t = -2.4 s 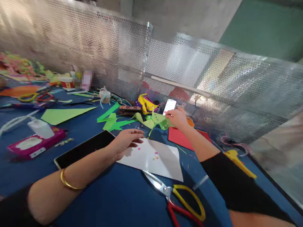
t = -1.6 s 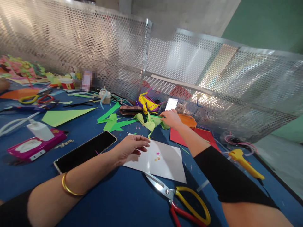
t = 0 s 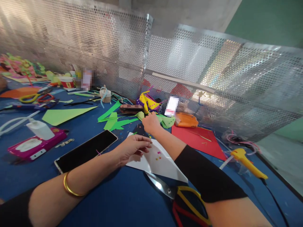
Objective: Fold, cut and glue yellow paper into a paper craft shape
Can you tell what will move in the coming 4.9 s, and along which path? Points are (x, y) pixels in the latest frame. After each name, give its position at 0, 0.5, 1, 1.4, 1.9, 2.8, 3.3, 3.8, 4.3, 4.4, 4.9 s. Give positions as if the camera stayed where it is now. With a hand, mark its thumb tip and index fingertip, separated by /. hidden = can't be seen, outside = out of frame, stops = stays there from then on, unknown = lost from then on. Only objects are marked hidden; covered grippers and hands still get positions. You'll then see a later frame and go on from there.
light green dotted paper glasses: (164, 121) (164, 121) (164, 121) (164, 121) (164, 121) (158, 118) (162, 120) (173, 116) (148, 119) (142, 120) (136, 126)
light green dotted paper glasses: (143, 118) (149, 120) (166, 146) (160, 133) (161, 123) (158, 120) (161, 122) (172, 117) (147, 120) (141, 121) (134, 127)
left hand: (153, 144)/(152, 143) (142, 130)/(140, 126) (150, 139)/(150, 135) (147, 134)/(143, 133) (145, 132)/(140, 127) (150, 140)/(148, 137) (150, 139)/(149, 138) (149, 139)/(148, 138) (147, 125)/(148, 127) (143, 121)/(145, 123) (136, 120)/(139, 122)
right hand: (144, 125)/(144, 125) (148, 122)/(147, 122) (157, 144)/(156, 145) (181, 113)/(173, 114) (163, 124)/(163, 126) (159, 126)/(159, 115) (163, 127)/(160, 121) (171, 122)/(170, 118) (144, 124)/(144, 120) (138, 125)/(140, 120) (134, 129)/(137, 118)

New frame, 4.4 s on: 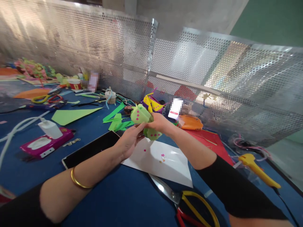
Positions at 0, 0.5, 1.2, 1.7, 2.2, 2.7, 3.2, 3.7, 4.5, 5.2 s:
light green dotted paper glasses: (147, 121) (140, 127) (142, 128) (138, 128) (140, 118) (151, 93) (148, 96) (152, 99) stops
light green dotted paper glasses: (146, 122) (139, 128) (140, 130) (137, 129) (139, 120) (151, 93) (148, 96) (152, 99) stops
small green paper cutout with pink dots: hidden hidden (166, 114) (166, 114) (166, 114) (166, 114) (166, 114) (166, 114) (168, 113) (147, 134)
left hand: (147, 123)/(149, 125) (140, 121)/(143, 123) (139, 123)/(145, 126) (140, 125)/(144, 127) (141, 121)/(144, 125) (143, 127)/(146, 131) (148, 132)/(150, 136) (147, 131)/(149, 134) (149, 134)/(149, 133) (148, 136)/(148, 134)
right hand: (142, 126)/(144, 122) (138, 130)/(141, 119) (168, 119)/(170, 115) (143, 131)/(145, 131) (145, 124)/(146, 124) (157, 94)/(158, 95) (154, 99)/(155, 99) (169, 111)/(168, 110) (173, 117)/(170, 117) (168, 128)/(169, 123)

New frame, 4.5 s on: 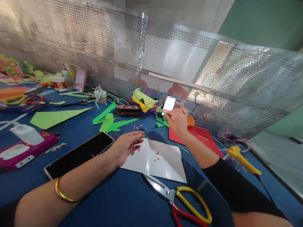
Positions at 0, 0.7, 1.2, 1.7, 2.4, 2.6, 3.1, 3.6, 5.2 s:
small green paper cutout with pink dots: (161, 112) (140, 134) (140, 134) (140, 134) (139, 135) (137, 135) (146, 122) (147, 119) hidden
green paper cutout with yellow dots: (162, 122) (162, 122) (161, 117) (161, 113) (139, 131) (136, 132) (146, 121) (147, 119) (151, 118)
left hand: (142, 134)/(143, 133) (141, 136)/(142, 134) (143, 139)/(142, 135) (142, 138)/(141, 135) (141, 134)/(141, 134) (139, 133)/(140, 133) (138, 129)/(137, 132) (141, 134)/(141, 135) (140, 133)/(142, 132)
right hand: (166, 115)/(163, 116) (162, 126)/(163, 122) unknown

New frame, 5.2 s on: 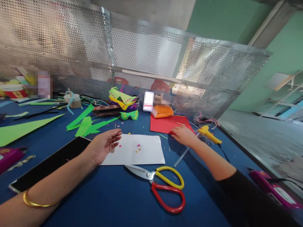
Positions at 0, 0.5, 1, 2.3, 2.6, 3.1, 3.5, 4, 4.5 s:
stack of red and yellow paper sheets: (169, 124) (169, 124) (171, 125) (174, 122) (173, 121) (175, 98) (179, 80) (159, 115) (153, 125)
yellow paper sheet: hidden hidden hidden hidden hidden (175, 100) (177, 82) (157, 115) (151, 124)
left hand: (118, 131)/(120, 130) (116, 130)/(118, 128) (114, 128)/(116, 126) (117, 130)/(120, 128) (115, 129)/(116, 127) (111, 127)/(112, 127) (118, 126)/(120, 126) (147, 117)/(148, 114) (142, 121)/(143, 117)
right hand: (172, 134)/(172, 133) (173, 134)/(173, 133) (176, 132)/(172, 131) (172, 131)/(172, 126) (171, 128)/(171, 125) (184, 96)/(184, 97) (194, 79)/(197, 77) (180, 95)/(182, 94) (170, 125)/(175, 123)

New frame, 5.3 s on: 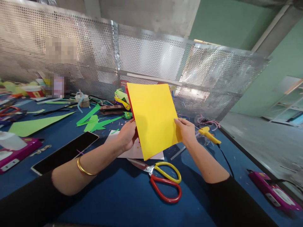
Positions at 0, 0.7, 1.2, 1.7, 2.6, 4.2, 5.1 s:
stack of red and yellow paper sheets: (151, 119) (146, 119) (152, 119) (155, 122) (141, 115) (124, 98) (174, 113)
yellow paper sheet: (153, 119) (158, 118) (153, 119) (155, 122) (157, 127) (269, 91) (297, 94)
left hand: (144, 121)/(146, 118) (144, 114)/(149, 115) (145, 123)/(146, 115) (151, 128)/(151, 119) (145, 122)/(152, 120) (129, 109)/(125, 100) (181, 112)/(180, 114)
right hand: (174, 119)/(175, 119) (175, 120)/(175, 123) (175, 120)/(173, 119) (145, 116)/(156, 116) (149, 116)/(153, 122) (244, 113)/(240, 113) (253, 126)/(242, 125)

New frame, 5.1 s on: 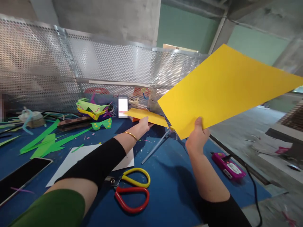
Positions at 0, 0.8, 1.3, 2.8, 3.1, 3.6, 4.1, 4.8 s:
stack of red and yellow paper sheets: (146, 116) (147, 123) stops
yellow paper sheet: (220, 87) (210, 89) (155, 112) (76, 102) (80, 107) (79, 121) (83, 116) (85, 119)
white paper sheet with sequins: (92, 161) (92, 161) (92, 161) (82, 154) (85, 154) stops
scissors with red and yellow handles: (122, 185) (122, 185) (122, 185) (122, 185) (124, 189) (149, 180) (175, 167) (182, 178)
left hand: (151, 114)/(152, 115) (148, 121)/(148, 119) (118, 126)/(122, 124) (59, 124)/(59, 119) (63, 125)/(62, 120) (67, 124)/(65, 120) (68, 125)/(66, 119) (71, 126)/(71, 120)
right hand: (200, 117)/(195, 117) (191, 119)/(186, 119) (161, 132)/(161, 129) (111, 160)/(115, 155) (133, 194)/(128, 177) (165, 188)/(154, 166) (183, 174)/(180, 166) (177, 140)/(185, 135)

